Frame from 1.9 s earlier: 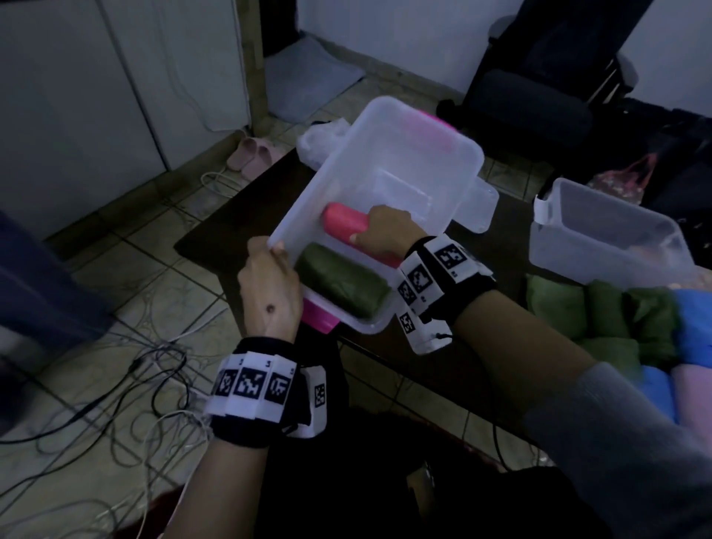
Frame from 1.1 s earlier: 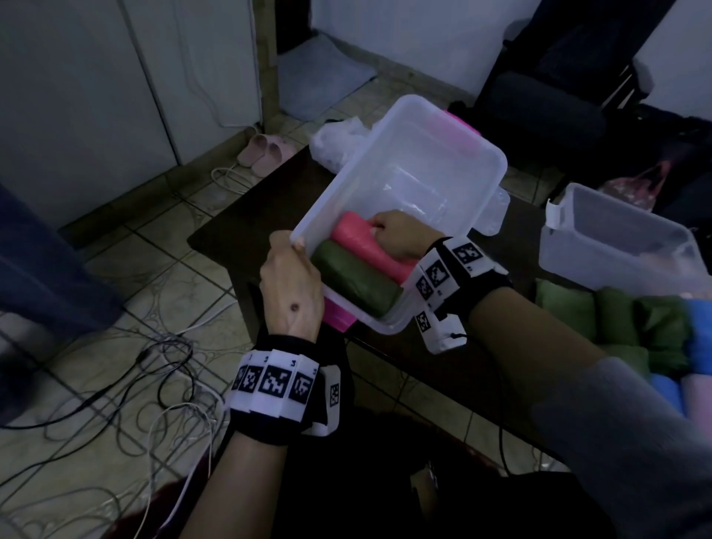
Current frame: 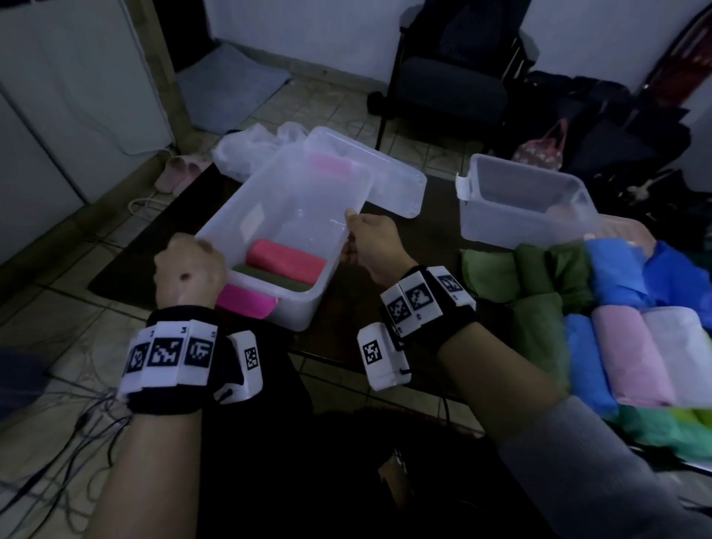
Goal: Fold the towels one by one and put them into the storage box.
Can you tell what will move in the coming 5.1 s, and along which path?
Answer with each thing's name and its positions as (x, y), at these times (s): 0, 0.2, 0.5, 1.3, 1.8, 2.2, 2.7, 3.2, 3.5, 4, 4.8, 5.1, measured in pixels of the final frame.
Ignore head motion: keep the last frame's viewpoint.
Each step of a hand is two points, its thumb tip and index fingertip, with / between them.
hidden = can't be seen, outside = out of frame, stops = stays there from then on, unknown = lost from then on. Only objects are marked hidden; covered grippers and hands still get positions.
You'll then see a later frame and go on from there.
olive green towel: (541, 336) (541, 336) (541, 336) (533, 346) (472, 315) (441, 292) (425, 289) (432, 296) (435, 302) (439, 295) (430, 295) (429, 304)
left hand: (199, 243)/(191, 250) (199, 244)/(182, 250) (258, 186)/(215, 157) (458, 341)/(433, 295) (452, 347)/(437, 292) (412, 271)/(403, 272) (402, 282)/(412, 268) (419, 291)/(420, 280) (429, 289)/(426, 280) (423, 299)/(422, 295) (400, 309)/(411, 286) (405, 319)/(415, 289)
right hand: (348, 212)/(338, 228) (348, 213)/(338, 230) (392, 234)/(404, 222) (498, 318)/(518, 302) (461, 268)/(468, 300) (478, 285)/(460, 317) (413, 338)/(403, 289) (420, 351)/(408, 301) (420, 344)/(416, 310) (425, 322)/(426, 292) (419, 323)/(425, 290) (419, 334)/(423, 297)

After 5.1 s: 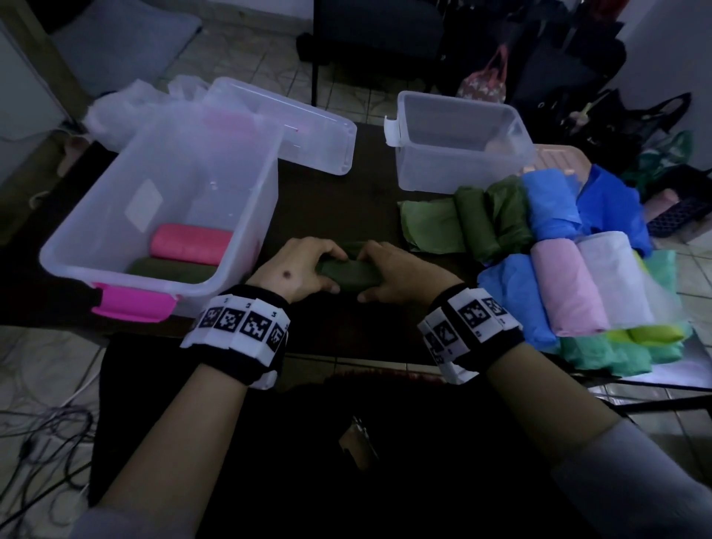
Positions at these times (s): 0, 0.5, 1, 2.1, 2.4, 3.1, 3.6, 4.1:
large clear storage box with pink latches: (172, 211) (172, 211) (172, 211) (179, 190) (173, 184) (170, 185) (187, 206) (193, 209)
coral red rolled towel: (191, 243) (191, 243) (191, 243) (177, 235) (166, 236) (161, 238) (185, 244) (189, 243)
olive green towel: (349, 272) (346, 274) (360, 248) (165, 151) (170, 175) (167, 197) (194, 214) (198, 215)
left hand: (339, 289)/(348, 255) (340, 285)/(351, 257) (357, 217)/(356, 186) (46, 223)/(76, 239) (39, 244)/(69, 251) (39, 241)/(67, 245) (73, 208)/(88, 227) (84, 186)/(44, 165)
right hand: (358, 301)/(360, 261) (341, 313)/(355, 266) (351, 265)/(358, 243) (163, 173)/(186, 131) (172, 196)/(191, 155) (142, 173)/(156, 149) (247, 175)/(239, 181) (261, 186)/(265, 183)

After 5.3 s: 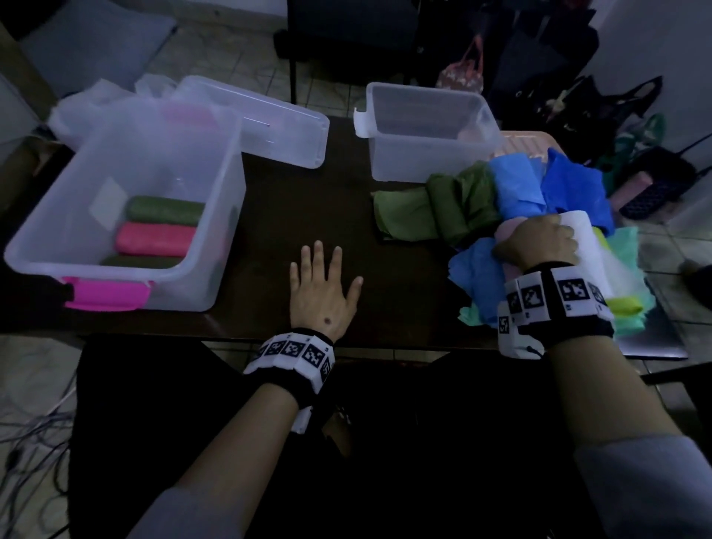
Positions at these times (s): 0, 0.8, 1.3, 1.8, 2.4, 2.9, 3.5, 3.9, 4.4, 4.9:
light pink towel: (514, 244) (353, 226) (346, 252) (342, 256) (344, 229) (338, 239) (328, 240) stops
left hand: (358, 274)/(335, 244) (348, 279)/(304, 247) (340, 288)/(303, 247) (288, 260)/(297, 237) (271, 255)/(283, 230) (334, 232)/(313, 233) (325, 227)/(332, 215) (330, 243)/(339, 217) (333, 237)/(331, 207) (319, 263)/(327, 235)
right hand: (511, 235)/(551, 225) (344, 227)/(347, 208) (325, 225)/(366, 221) (323, 258)/(353, 213) (370, 248)/(410, 231) (352, 269)/(340, 232) (338, 286)/(324, 255) (339, 296)/(314, 263) (330, 290)/(329, 265) (330, 269)/(330, 247)

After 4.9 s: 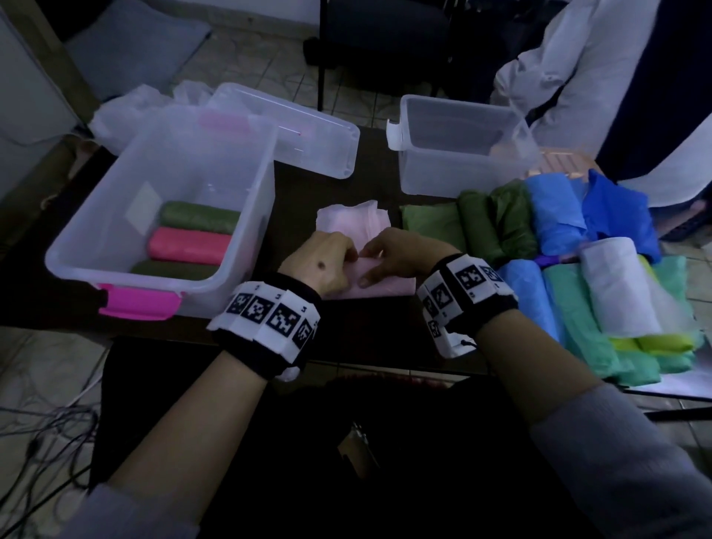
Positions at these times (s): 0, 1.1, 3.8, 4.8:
large clear storage box with pink latches: (174, 211) (174, 211) (188, 209) (191, 208)
light pink towel: (358, 256) (363, 269) (233, 113) (223, 183)
left hand: (346, 278)/(355, 249) (353, 289)/(358, 266) (150, 165)/(111, 153) (128, 137)/(139, 174)
right hand: (358, 285)/(357, 261) (366, 286)/(364, 259) (226, 118)/(263, 116) (210, 182)/(254, 166)

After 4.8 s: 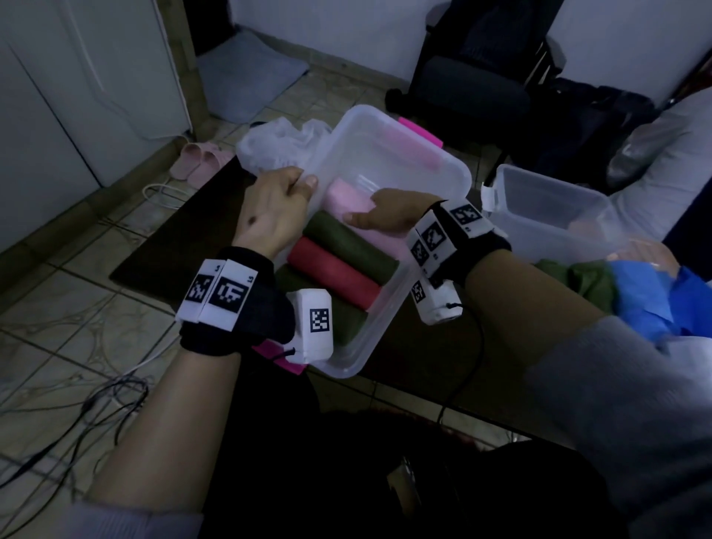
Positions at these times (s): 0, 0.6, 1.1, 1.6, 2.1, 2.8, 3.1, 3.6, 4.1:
large clear storage box with pink latches: (362, 239) (366, 242) (354, 240) (355, 248) (347, 247) stops
coral red rolled towel: (334, 273) (337, 275) (353, 283) (349, 283) (338, 275) stops
light pink towel: (362, 218) (371, 224) (365, 235) stops
light blue towel: (626, 374) (626, 374) (626, 374) (626, 374) (626, 374) (573, 368) (537, 361) (510, 307) (553, 289)
left hand: (311, 172)/(309, 200) (317, 170)/(317, 196) (325, 182)/(302, 182) (328, 194)/(301, 180) (523, 254)/(508, 233) (454, 338)/(431, 300) (452, 338)/(432, 300) (450, 345)/(430, 299) (451, 346)/(431, 301)
right hand: (343, 212)/(372, 204) (366, 170)/(353, 161) (412, 225)/(404, 231) (408, 224)/(399, 234) (551, 310)/(563, 303) (542, 350)/(573, 343) (503, 333)/(524, 330) (482, 297)/(486, 266) (500, 283)/(534, 259)

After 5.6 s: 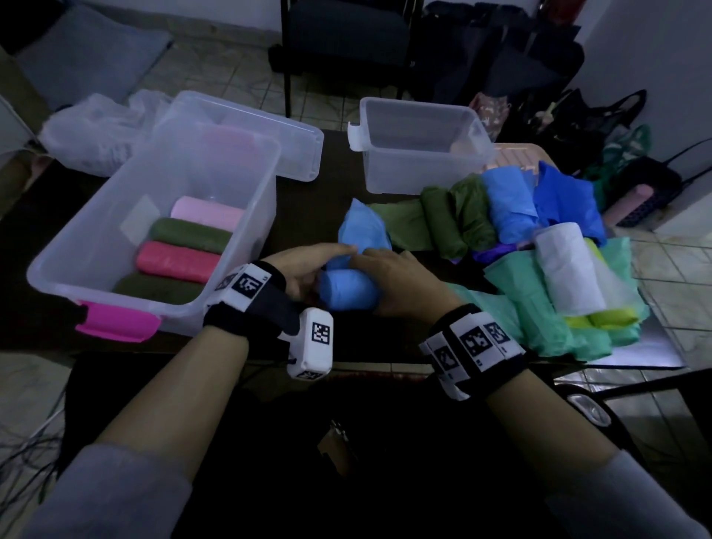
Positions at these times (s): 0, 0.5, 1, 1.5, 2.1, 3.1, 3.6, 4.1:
light blue towel: (355, 261) (350, 266) (349, 283) (343, 288) (343, 275) (342, 269) (339, 277) (340, 280)
left hand: (357, 249)/(353, 269) (334, 220)/(309, 205) (358, 269)/(368, 249) (358, 272)/(359, 240) (341, 256)/(345, 253) (353, 310)/(343, 288) (338, 311)/(337, 271) (335, 299)/(338, 258)
right hand: (365, 302)/(345, 264) (359, 319)/(336, 281) (357, 326)/(339, 292) (351, 338)/(334, 302) (348, 312)/(347, 285) (350, 307)/(348, 264) (347, 308)/(349, 265) (355, 296)/(344, 260)

